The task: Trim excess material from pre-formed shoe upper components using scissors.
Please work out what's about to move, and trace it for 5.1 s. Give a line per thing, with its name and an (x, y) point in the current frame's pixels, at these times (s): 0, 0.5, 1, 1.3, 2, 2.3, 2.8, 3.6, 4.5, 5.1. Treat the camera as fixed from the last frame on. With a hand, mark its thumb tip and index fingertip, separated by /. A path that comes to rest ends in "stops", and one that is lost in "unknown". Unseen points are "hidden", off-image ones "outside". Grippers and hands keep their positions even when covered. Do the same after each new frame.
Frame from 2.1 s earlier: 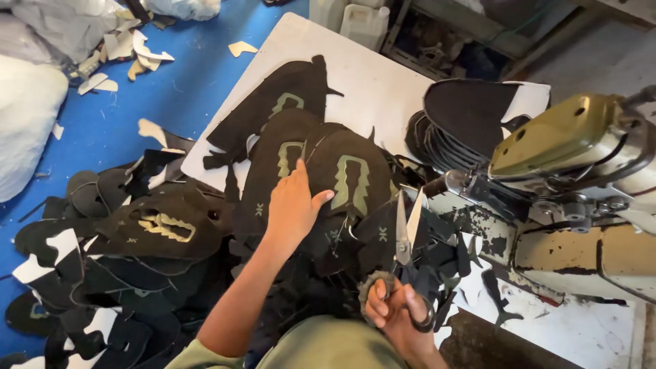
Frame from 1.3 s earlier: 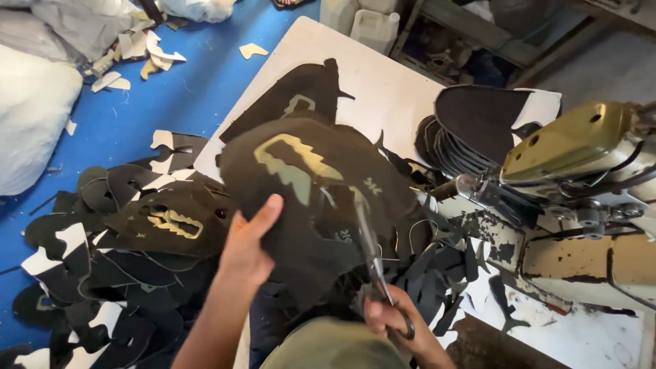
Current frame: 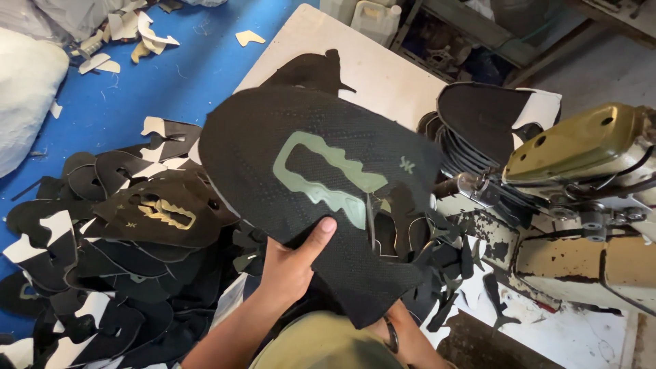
metal scissors with dark handles: (374, 244) (379, 271) (373, 271) (365, 269) (368, 275) (369, 275) (379, 283) (373, 280) (373, 269) (384, 264)
black shoe upper with green trim: (318, 187) (334, 197) (336, 196) (336, 197) (342, 218) (342, 220) (349, 220) (353, 244) (353, 244) (366, 236)
left hand: (329, 224)/(325, 204) (326, 235)/(327, 218) (322, 233)/(323, 221) (309, 219)/(310, 189) (323, 238)/(325, 206) (325, 242)/(325, 209) (335, 250)/(331, 234) (337, 248)/(341, 215) (337, 240)/(336, 215) (334, 231)/(332, 194)
right hand: (358, 295)/(352, 264) (368, 303)/(366, 296) (362, 309)/(367, 310) (359, 316)/(374, 319) (357, 317)/(361, 307) (358, 314)/(360, 309) (360, 315)/(356, 305) (361, 320)/(351, 289) (369, 313)/(358, 286) (389, 304)/(353, 242)

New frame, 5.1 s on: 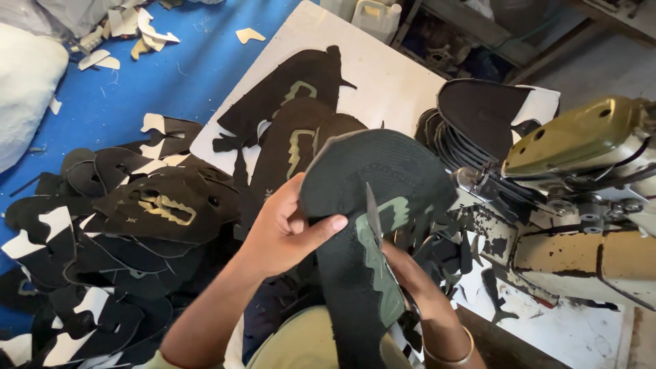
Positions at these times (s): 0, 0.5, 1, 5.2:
metal scissors with dark handles: (385, 256) (375, 249) (377, 225) hidden
black shoe upper with green trim: (369, 228) (368, 232) (368, 244) (364, 249)
left hand: (337, 223)/(336, 186) (336, 243)/(342, 197) (343, 262)/(342, 224) (341, 233)/(341, 217)
right hand: (391, 295)/(354, 235) (385, 302)/(366, 246) (361, 295)/(353, 280) unknown

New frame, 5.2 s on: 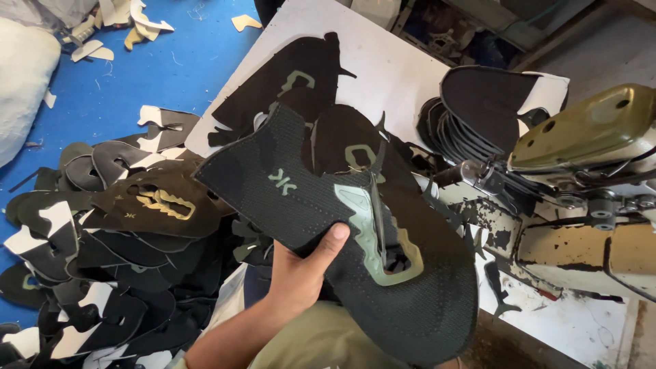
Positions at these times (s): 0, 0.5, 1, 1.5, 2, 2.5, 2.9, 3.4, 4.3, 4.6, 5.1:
metal scissors with dark handles: hidden hidden (387, 238) (384, 236) (376, 227) (339, 215) (388, 252) (415, 252) (394, 251) (403, 258) (382, 243)
black shoe upper with green trim: (364, 246) (365, 251) (368, 256) (351, 265) (341, 263) (298, 257) (135, 195) (163, 193) stops
black shoe upper with green trim and lettering: (357, 159) (357, 159) (357, 159) (357, 159) (357, 159) (357, 159) (357, 159) (407, 176) (345, 128) (327, 136) (333, 137)
left hand: (340, 229)/(340, 213) (338, 228)/(345, 220) (345, 225)/(341, 213) (334, 224)/(335, 217) (324, 226)/(320, 212) (257, 218)/(243, 201) (117, 197)/(54, 195) (360, 190)/(329, 140) (314, 196)/(315, 168) (294, 195)/(295, 168) (317, 222)/(316, 188)

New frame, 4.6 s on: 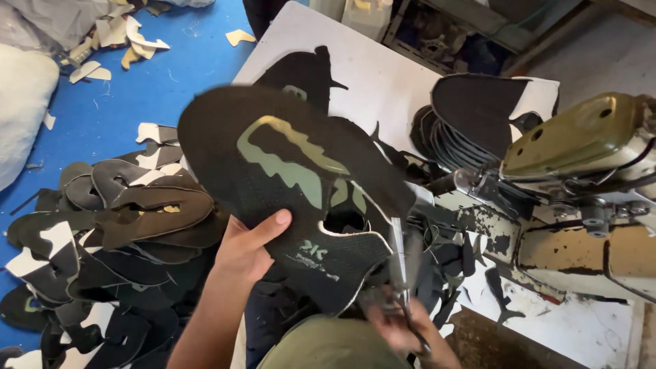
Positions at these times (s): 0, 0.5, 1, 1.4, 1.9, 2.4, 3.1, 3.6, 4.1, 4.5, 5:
metal scissors with dark handles: (401, 272) (379, 256) (378, 236) (370, 232) (365, 234) (363, 235) (364, 229) (369, 238) (375, 245) (381, 250) (387, 264)
black shoe upper with green trim and lettering: (292, 179) (285, 194) (295, 197) (266, 199) (276, 195) (277, 199) (303, 203) (298, 209) (306, 214) (318, 221) (324, 217)
left hand: (284, 216)/(285, 188) (307, 244)/(306, 209) (337, 257)/(334, 235) (325, 251)/(322, 233) (325, 254)/(321, 237) (328, 272)/(324, 250) (317, 240)/(313, 217) (321, 250)/(319, 233) (328, 255)/(326, 237) (328, 262)/(323, 234) (324, 268)/(323, 246)
right hand: (415, 348)/(383, 320) (369, 331)/(359, 291) (367, 326)/(360, 278) (366, 324)/(361, 276) (361, 318)/(354, 279) (361, 310)/(355, 270) (363, 320)/(359, 283) (366, 329)/(361, 296) (382, 353)/(376, 322) (375, 304)/(365, 278) (372, 320)/(358, 292)

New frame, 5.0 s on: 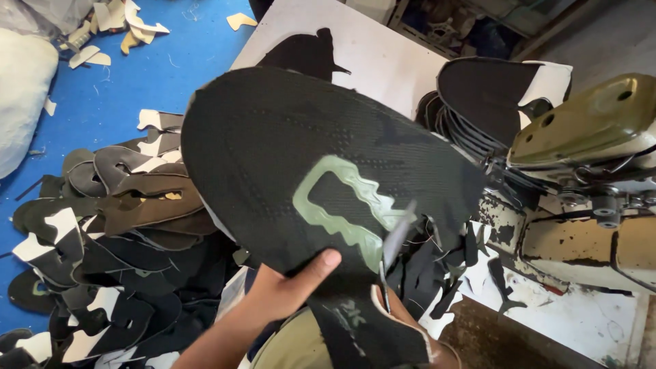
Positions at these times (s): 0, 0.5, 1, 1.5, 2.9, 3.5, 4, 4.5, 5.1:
metal scissors with dark handles: (391, 251) (370, 268) (373, 270) (373, 271) (385, 278) (376, 276) (386, 274) (384, 267) (378, 269)
black shoe upper with green trim and lettering: (328, 197) (320, 196) (323, 197) (335, 207) (341, 215) (341, 226) (350, 230) (348, 225) (349, 236)
left hand: (326, 254)/(326, 232) (296, 227)/(297, 206) (301, 220)/(300, 189) (312, 234)/(317, 201) (320, 241)/(325, 219) (324, 242)/(325, 199) (335, 254)/(335, 220) (325, 243)/(330, 219) (333, 244)/(331, 197)
right hand: (374, 307)/(361, 279) (359, 306)/(361, 305) (364, 319)/(378, 323) (361, 317)/(374, 317) (370, 312)/(362, 300) (365, 319)/(356, 296) (373, 322)/(354, 271) (376, 313)/(362, 288) (371, 317)/(346, 265)

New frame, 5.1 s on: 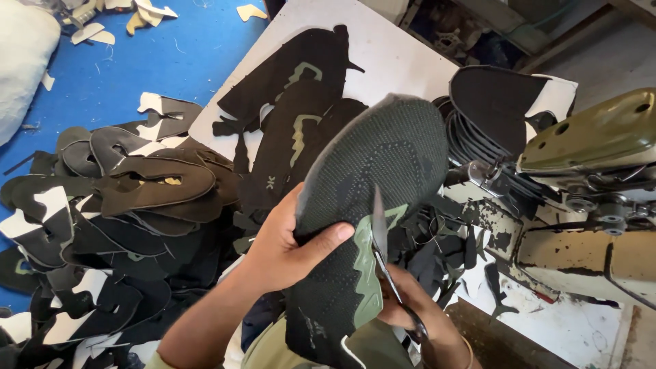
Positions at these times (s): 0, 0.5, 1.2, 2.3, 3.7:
metal scissors with dark handles: (381, 261) (388, 245) (386, 243) (381, 206) (365, 241)
black shoe upper with green trim and lettering: (361, 225) (368, 211) (378, 214) (368, 230) (381, 236)
left hand: (346, 232)/(345, 186) (350, 223)/(345, 192) (333, 229)/(334, 210) (351, 245)/(348, 224) (347, 247)/(352, 220)
right hand: (374, 308)/(348, 257) (384, 288)/(364, 233) (398, 297)/(378, 238) (349, 353)/(344, 328) (391, 360)/(387, 346)

